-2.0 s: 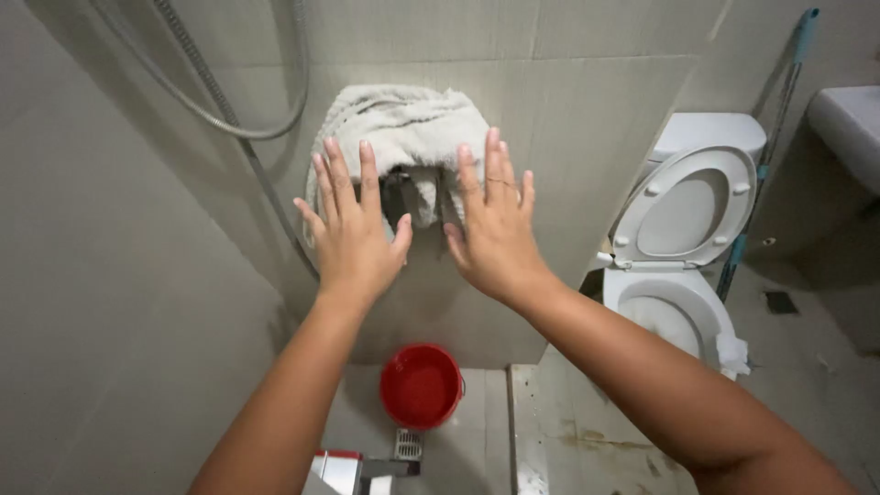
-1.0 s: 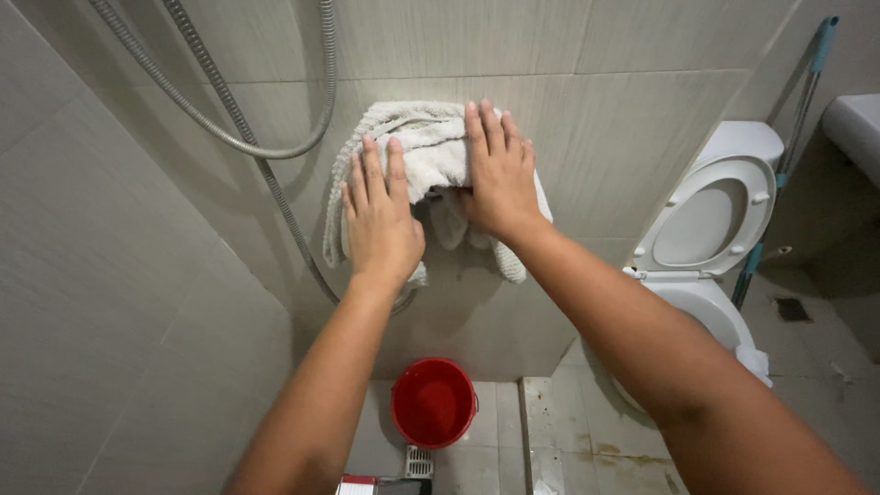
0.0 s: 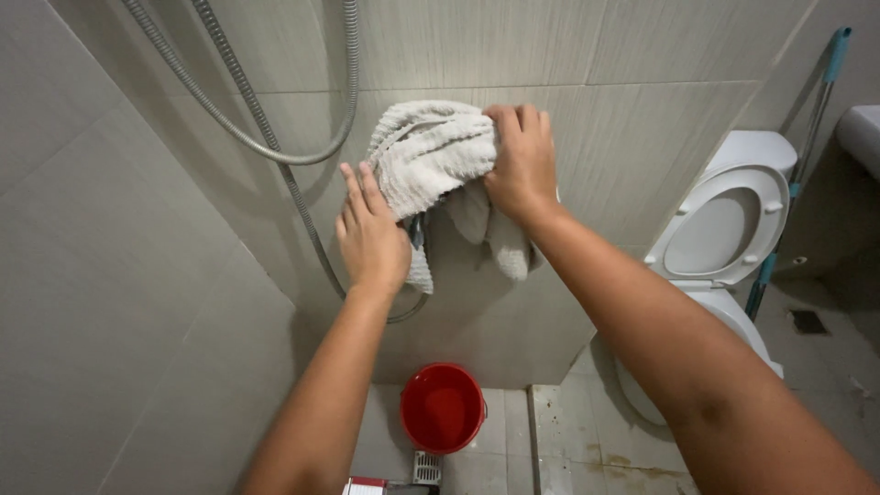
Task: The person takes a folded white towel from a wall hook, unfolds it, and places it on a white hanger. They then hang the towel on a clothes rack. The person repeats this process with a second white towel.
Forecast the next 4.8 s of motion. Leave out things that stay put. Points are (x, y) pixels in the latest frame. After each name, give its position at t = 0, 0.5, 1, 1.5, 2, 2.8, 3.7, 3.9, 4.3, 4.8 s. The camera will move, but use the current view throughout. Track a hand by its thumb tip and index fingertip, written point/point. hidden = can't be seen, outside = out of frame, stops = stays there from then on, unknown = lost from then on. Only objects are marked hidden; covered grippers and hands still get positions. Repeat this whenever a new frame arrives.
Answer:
white ribbed towel: (437, 162) (419, 134) (413, 177) (444, 221) (556, 261) outside outside outside outside outside
left hand: (387, 221)/(358, 165) (376, 213)/(340, 176) (393, 241)/(324, 189) (425, 251)/(389, 227) (507, 271)/(460, 245) (792, 332)/(764, 288) outside outside outside outside
right hand: (496, 158)/(489, 115) (463, 106)/(470, 69) (435, 166)/(454, 122) (466, 219)/(510, 171) (583, 266)/(661, 224) outside outside outside outside outside

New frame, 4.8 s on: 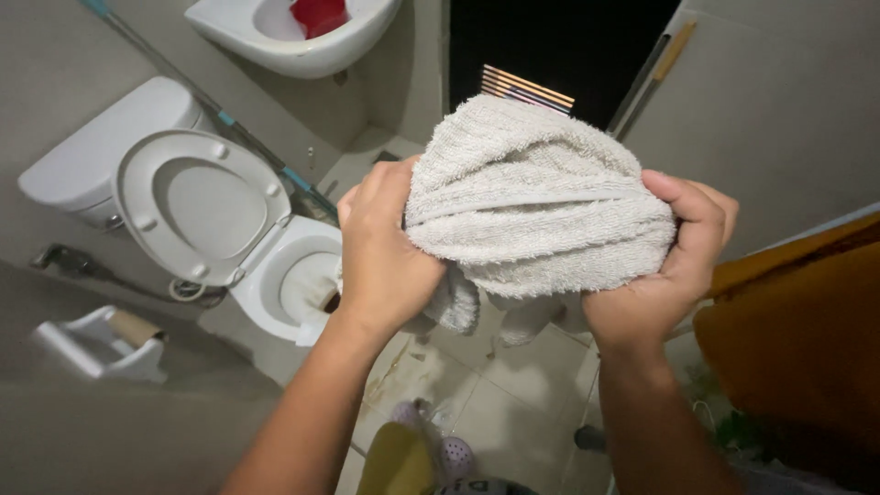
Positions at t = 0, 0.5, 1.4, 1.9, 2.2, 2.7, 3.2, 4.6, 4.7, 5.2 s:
white ribbed towel: (533, 206) (531, 167) (598, 96) (688, 75) (748, 76) (786, 153) (773, 418) outside outside outside
left hand: (466, 217)/(439, 157) (468, 165)/(454, 109) (553, 81)/(574, 17) (688, 36)/outside (754, 47)/(821, 2) (770, 104)/(864, 57) (645, 368)/(649, 374) outside outside outside
right hand: (580, 204)/(647, 189) (569, 173)/(636, 162) (610, 146)/(680, 120) (657, 151)/(760, 115) (663, 142)/(852, 82) (731, 185)/outside (727, 409)/outside outside outside outside

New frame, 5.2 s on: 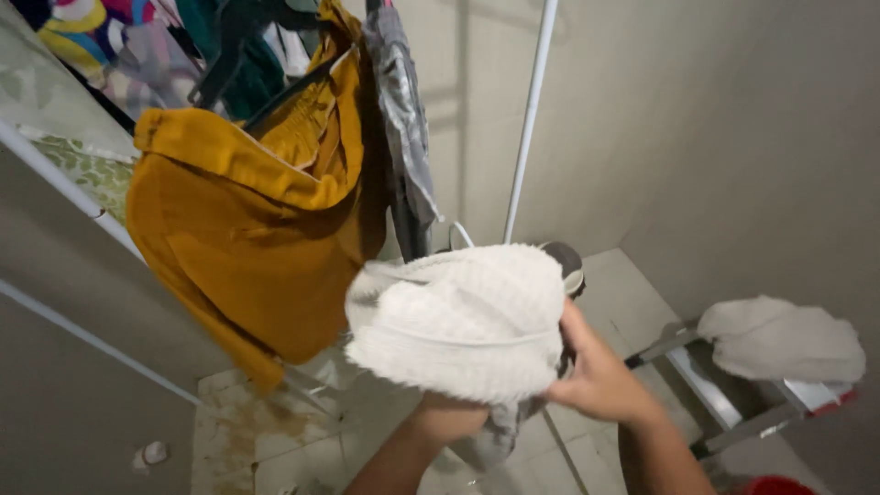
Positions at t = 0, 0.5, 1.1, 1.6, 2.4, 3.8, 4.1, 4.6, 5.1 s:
white ribbed towel: (461, 327) (518, 307) (596, 326) (602, 275) (567, 217) (620, 204) (596, 215) (555, 196) (545, 164)
left hand: (491, 377)/(505, 341) (573, 357)/(558, 289) (603, 322)/(593, 300) (552, 235)/(546, 230) (486, 117)/(500, 109) (648, 133)/(637, 111) (596, 94)/(604, 79) (557, 73)/(560, 63) (541, 43)/(547, 28)
right hand: (528, 381)/(534, 290) (585, 328)/(590, 281) (691, 279)/(663, 265) (710, 243)/(690, 230) (694, 146)/(690, 134) (683, 38)/(679, 22) (650, 89)/(642, 65) outside outside

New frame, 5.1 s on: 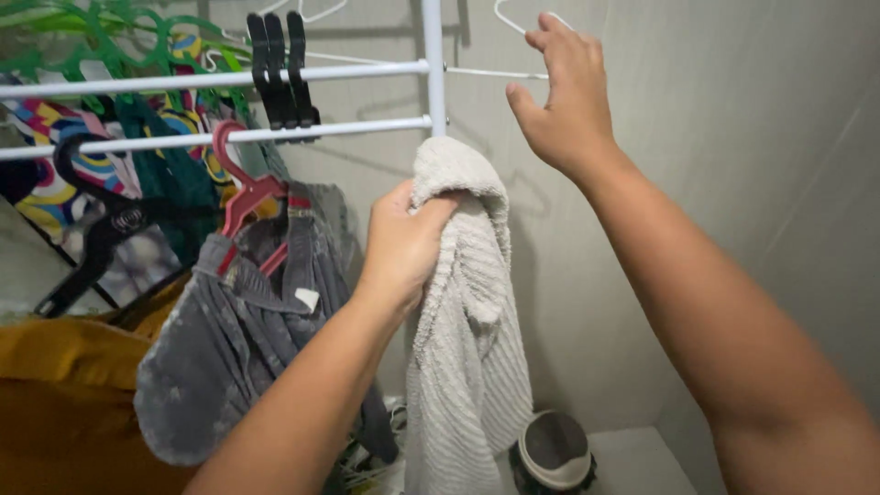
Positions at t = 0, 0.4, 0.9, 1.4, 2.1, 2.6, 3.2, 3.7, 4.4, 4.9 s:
white ribbed towel: (465, 309) (482, 301) (483, 299) (483, 306) (493, 312) (490, 321) (494, 384) (487, 409) (497, 392) (522, 376)
white wire hanger: (406, 30) (406, 30) (472, 15) (571, 14) (532, 14) (564, 120) (540, 257) (533, 290) (565, 347) (598, 316)
left hand: (455, 194)/(464, 182) (472, 183)/(478, 175) (478, 182)/(484, 177) (470, 196)/(479, 185) (484, 199)/(489, 192) (485, 206)/(487, 192) (490, 286)/(497, 265) (491, 307)/(500, 292) (488, 298)/(497, 280) (459, 297)/(468, 273)
right hand: (513, 89)/(529, 37) (524, 77)/(551, 16) (552, 32)/(560, 41) (635, 41)/(629, 50) (584, 26)/(588, 34) (666, 124)/(652, 116) (670, 187)/(652, 189) (576, 274)/(552, 230) (566, 359)/(550, 332) (612, 306)/(603, 306)

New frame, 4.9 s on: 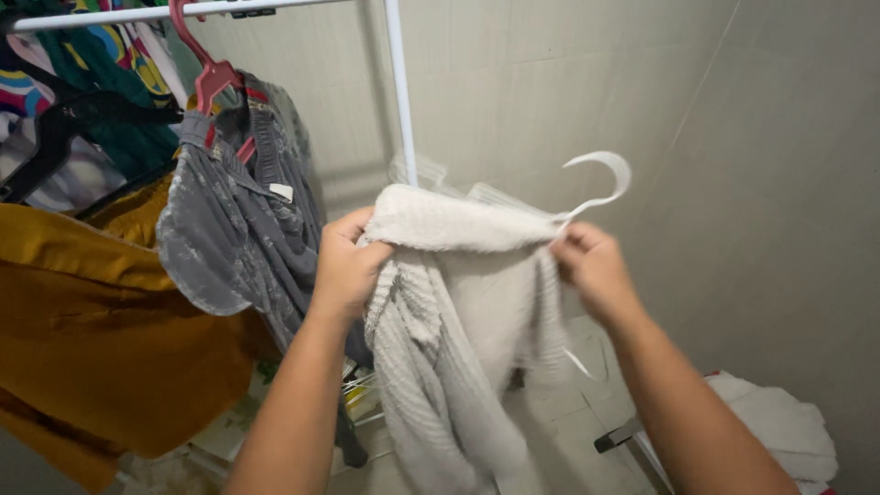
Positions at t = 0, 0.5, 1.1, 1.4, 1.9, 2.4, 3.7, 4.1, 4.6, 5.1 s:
white ribbed towel: (461, 316) (476, 304) (491, 320) (477, 310) (478, 314) (484, 329) (518, 284) (517, 305) (488, 288) (473, 287)
white wire hanger: (529, 254) (639, 187) (568, 221) (539, 254) (517, 242) (479, 252) (498, 269) (517, 291) (485, 264) (476, 256)
left hand: (395, 241)/(404, 216) (457, 253)/(458, 230) (493, 238)/(498, 226) (462, 202)/(470, 193) (479, 208)/(496, 205) (471, 214)/(482, 216) (486, 249)/(487, 225) (521, 273)/(527, 249) (483, 218)/(492, 214) (459, 214)/(469, 208)
right hand: (547, 247)/(540, 247) (592, 167)/(584, 172) (576, 217)/(564, 202) (565, 233)/(546, 232) (552, 257)/(542, 238) (560, 260)/(541, 227) (547, 140)/(546, 135) (505, 177)/(498, 145) (542, 212)/(527, 148) (531, 241)/(517, 231)

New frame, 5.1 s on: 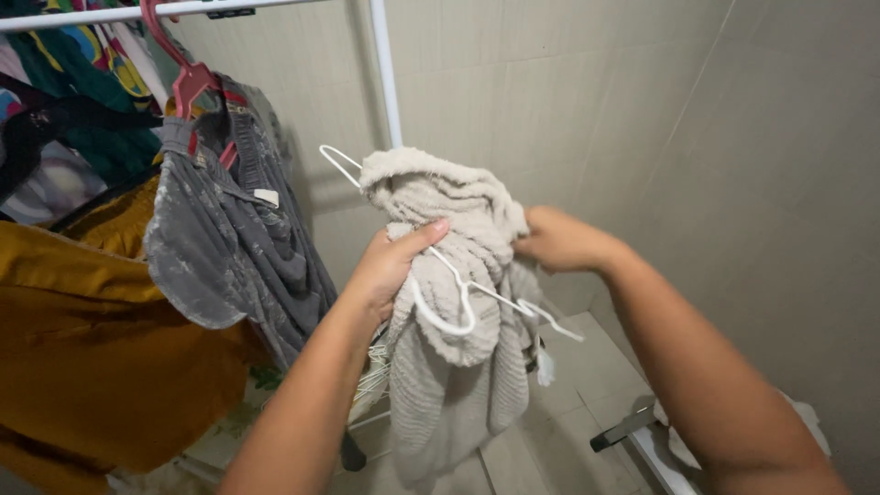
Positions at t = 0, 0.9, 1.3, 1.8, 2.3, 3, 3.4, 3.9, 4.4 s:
white ribbed towel: (457, 296) (497, 246) (449, 326) (475, 331) (467, 342) (455, 345) (478, 326) (485, 321) (468, 333)
white wire hanger: (458, 264) (455, 290) (457, 271) (465, 250) (455, 220) (454, 202) (465, 190) (468, 183) (446, 211)
left hand: (439, 223)/(448, 217) (462, 253)/(470, 253) (445, 205)/(459, 212) (453, 186)/(473, 200) (417, 216)/(421, 195) (363, 235)/(336, 224) (496, 303)/(476, 301) (515, 289)/(500, 290) (461, 220)/(467, 231)
right hand: (511, 246)/(496, 237) (618, 80)/(609, 93) (511, 256)/(503, 250) (488, 231)/(481, 229) (473, 186)/(466, 187) (479, 158)/(474, 155) (477, 140)/(470, 145) (484, 139)/(477, 139) (469, 177)/(463, 172)

